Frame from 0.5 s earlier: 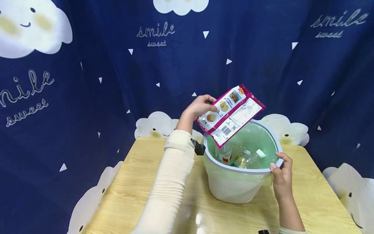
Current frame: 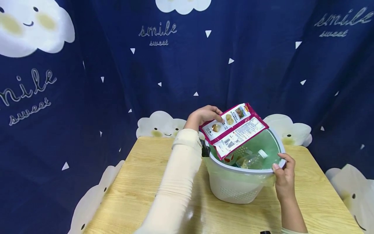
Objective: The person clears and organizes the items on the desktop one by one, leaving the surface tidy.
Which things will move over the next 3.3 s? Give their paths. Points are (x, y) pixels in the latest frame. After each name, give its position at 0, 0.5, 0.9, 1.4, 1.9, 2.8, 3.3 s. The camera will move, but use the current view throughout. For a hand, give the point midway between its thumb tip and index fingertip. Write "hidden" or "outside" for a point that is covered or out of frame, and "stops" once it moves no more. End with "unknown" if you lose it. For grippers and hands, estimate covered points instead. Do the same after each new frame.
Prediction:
magenta and white snack bag: (234, 130) (235, 129) (236, 134) (238, 136) (237, 142) (236, 149) (236, 149)
left hand: (224, 120) (228, 118) (230, 121) (232, 124) (234, 130) stops
right hand: (278, 159) (278, 159) (278, 159) (278, 158) (279, 159) (279, 159) (289, 161)

